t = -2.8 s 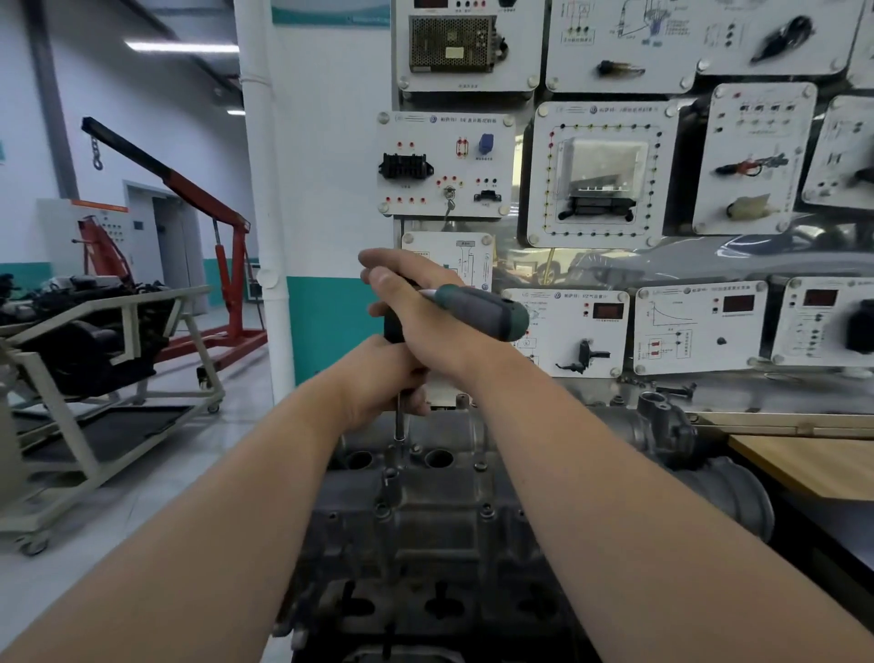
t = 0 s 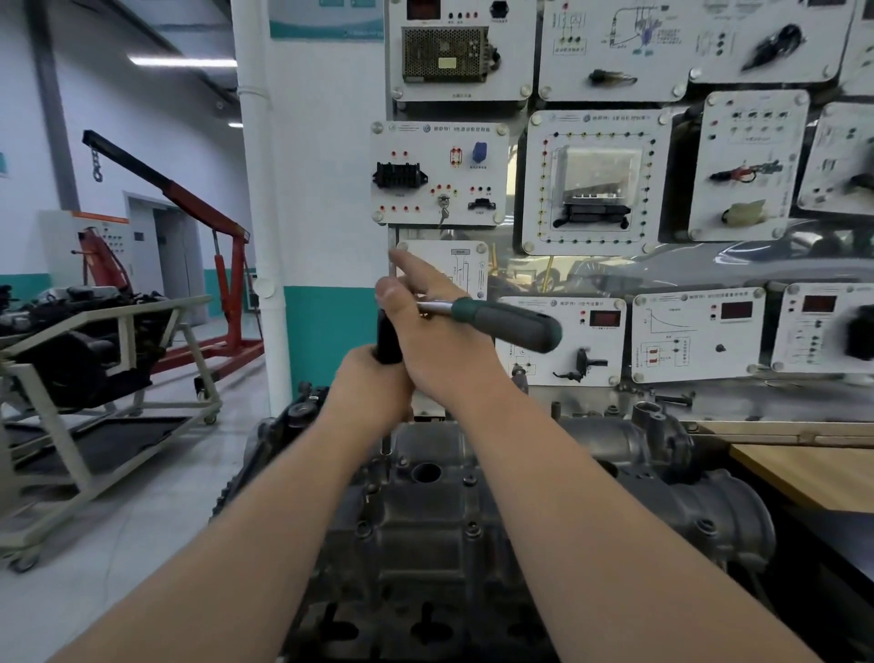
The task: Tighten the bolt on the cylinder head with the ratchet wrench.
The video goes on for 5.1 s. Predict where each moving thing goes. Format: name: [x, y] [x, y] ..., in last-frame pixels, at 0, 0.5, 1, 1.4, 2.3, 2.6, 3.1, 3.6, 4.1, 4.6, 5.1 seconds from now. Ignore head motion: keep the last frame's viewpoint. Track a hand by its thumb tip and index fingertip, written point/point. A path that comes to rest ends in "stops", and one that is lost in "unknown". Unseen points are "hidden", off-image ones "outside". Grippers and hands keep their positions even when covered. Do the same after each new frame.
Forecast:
green-handled ratchet wrench with extension: [421, 308] [409, 303] [400, 308] [470, 249] outside outside outside outside outside [674, 329] [495, 215]
small dark bolt: hidden hidden hidden hidden hidden hidden hidden hidden outside [582, 551] [422, 414]
right hand: [378, 276]/[381, 244] [367, 278]/[356, 275] [361, 275]/[364, 279] [468, 203]/[447, 225] outside outside outside outside [760, 360]/[755, 400] [603, 283]/[583, 326] [452, 198]/[446, 233]

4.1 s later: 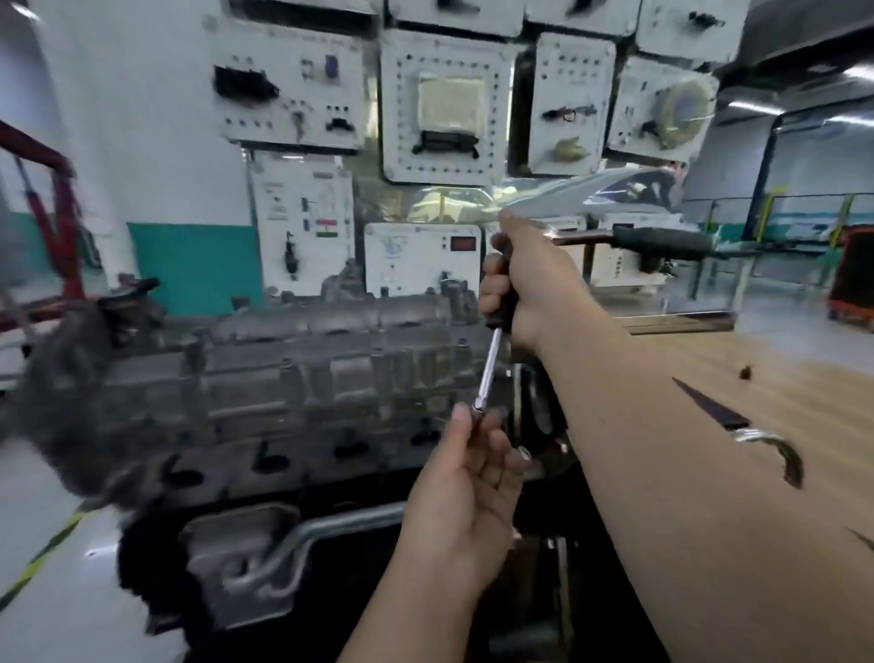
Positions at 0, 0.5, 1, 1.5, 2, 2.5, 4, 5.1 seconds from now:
green-handled ratchet wrench with extension: [539, 243] [409, 174] [298, 97] [249, 138] [237, 126] [214, 152] [232, 131] [228, 141]
small dark bolt: [520, 454] [367, 357] [244, 280] hidden hidden hidden hidden hidden
left hand: [468, 402]/[488, 412] [308, 337]/[312, 348] [251, 222]/[258, 238] [234, 233]/[243, 249] [227, 227]/[241, 236] [228, 229]/[243, 240] [248, 235]/[251, 232] [245, 241]/[242, 225]
right hand: [495, 217]/[491, 246] [375, 149]/[362, 185] [259, 78]/[257, 115] [215, 107]/[207, 155] [188, 90]/[188, 114] [170, 98]/[175, 101] [194, 100]/[187, 107] [181, 112]/[198, 90]

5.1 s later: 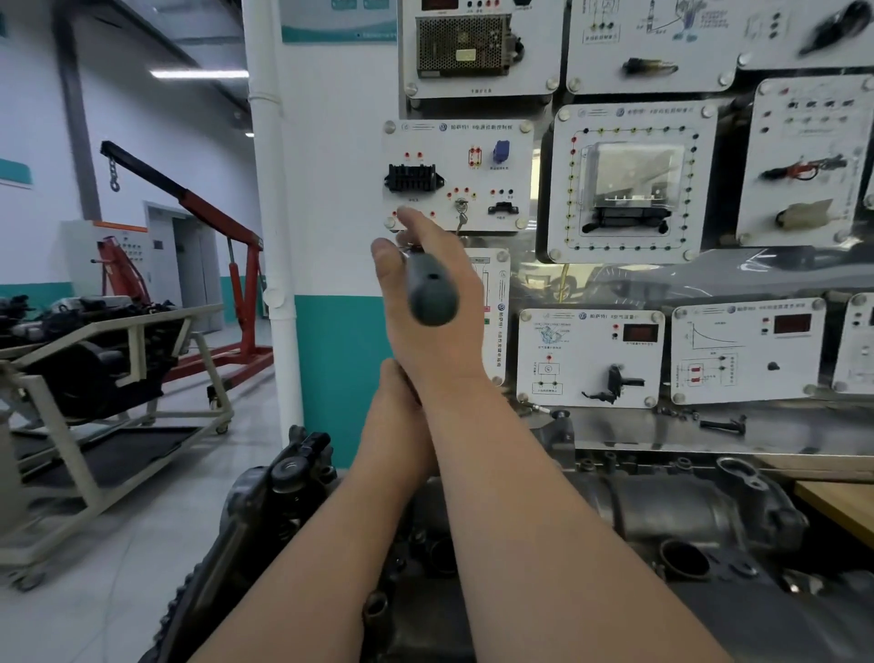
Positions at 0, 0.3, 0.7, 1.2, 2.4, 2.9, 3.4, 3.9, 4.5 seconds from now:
green-handled ratchet wrench with extension: [421, 267] [406, 267] [440, 259] [416, 269] [430, 260] [429, 271] [418, 271] [417, 263] [389, 264]
left hand: [422, 380]/[423, 363] [435, 381]/[426, 398] [426, 389]/[431, 398] [417, 382]/[426, 393] [413, 399]/[408, 417] [416, 386]/[413, 405] [410, 379]/[416, 400] [405, 375]/[421, 396] [390, 370]/[419, 383]
right hand: [378, 244]/[397, 213] [428, 224]/[386, 240] [407, 216]/[381, 228] [371, 218]/[357, 213] [394, 239]/[374, 252] [387, 245]/[398, 240] [373, 253]/[387, 222] [394, 240]/[378, 252] [370, 255]/[367, 256]

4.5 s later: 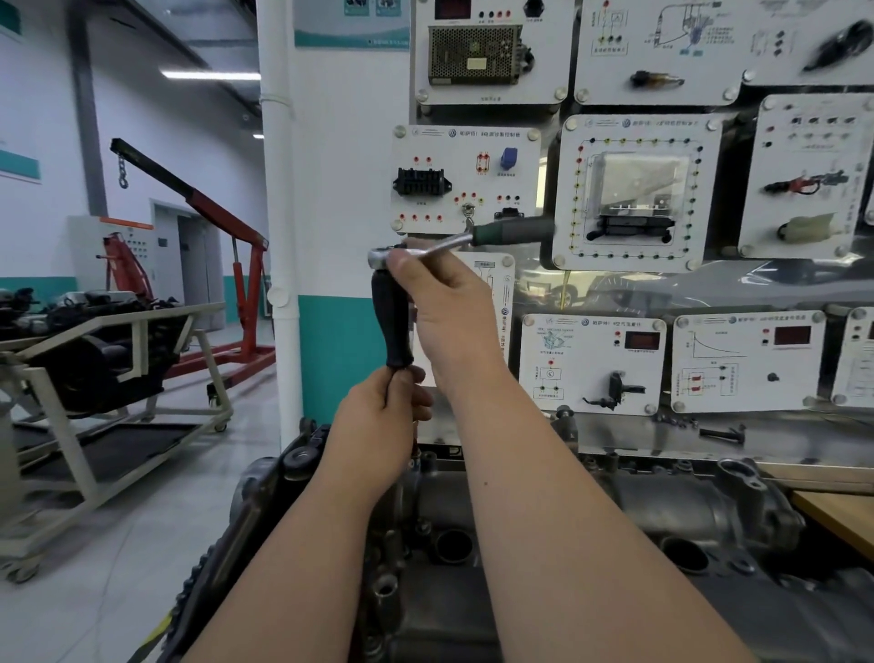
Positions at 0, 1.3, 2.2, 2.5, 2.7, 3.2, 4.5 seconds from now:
green-handled ratchet wrench with extension: [403, 262] [431, 270] [425, 268] [419, 286] [418, 267] [429, 268] [426, 260]
left hand: [400, 366]/[427, 378] [421, 374]/[421, 392] [414, 368]/[423, 390] [416, 371]/[416, 405] [417, 368]/[430, 392] [437, 367]/[435, 392] [427, 373]/[423, 397]
right hand: [386, 252]/[381, 253] [452, 219]/[394, 245] [438, 218]/[394, 243] [390, 228]/[382, 239] [438, 217]/[378, 251] [452, 222]/[396, 251] [377, 257]/[381, 243]

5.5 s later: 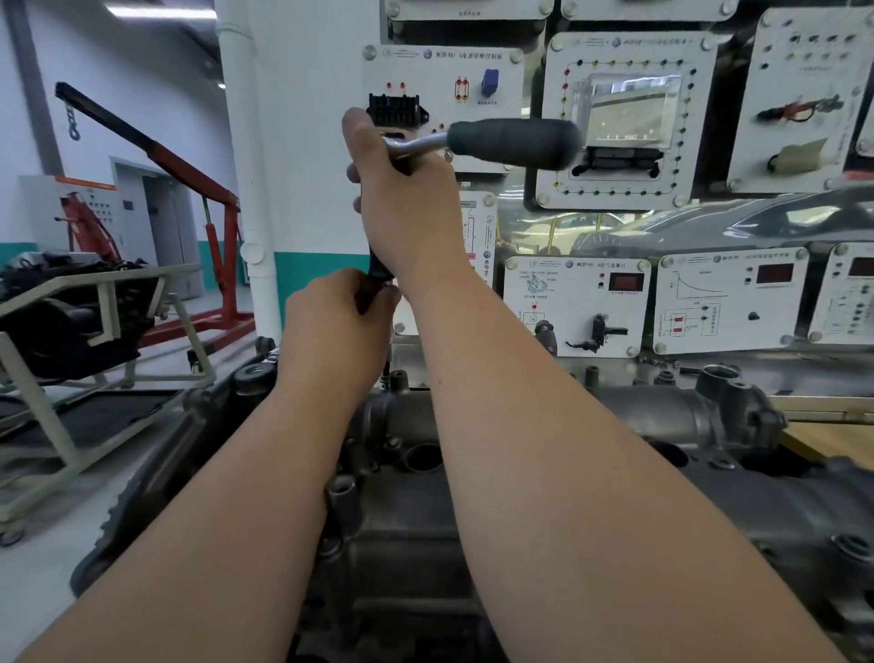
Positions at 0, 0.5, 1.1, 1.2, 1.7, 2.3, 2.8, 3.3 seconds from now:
green-handled ratchet wrench with extension: [407, 149] [406, 147] [398, 145] [390, 150] [397, 148] [400, 148] [392, 152] [384, 153]
left hand: [380, 281]/[378, 315] [384, 278]/[378, 313] [383, 289]/[382, 319] [385, 287]/[389, 316] [386, 293]/[396, 322] [382, 293]/[380, 319] [378, 313]/[376, 330] [389, 320]/[397, 337]
right hand: [350, 124]/[352, 180] [343, 125]/[342, 177] [341, 120]/[336, 156] [359, 112]/[328, 142] [334, 121]/[333, 149] [339, 129]/[344, 155] [340, 132]/[352, 174] [335, 138]/[350, 154]

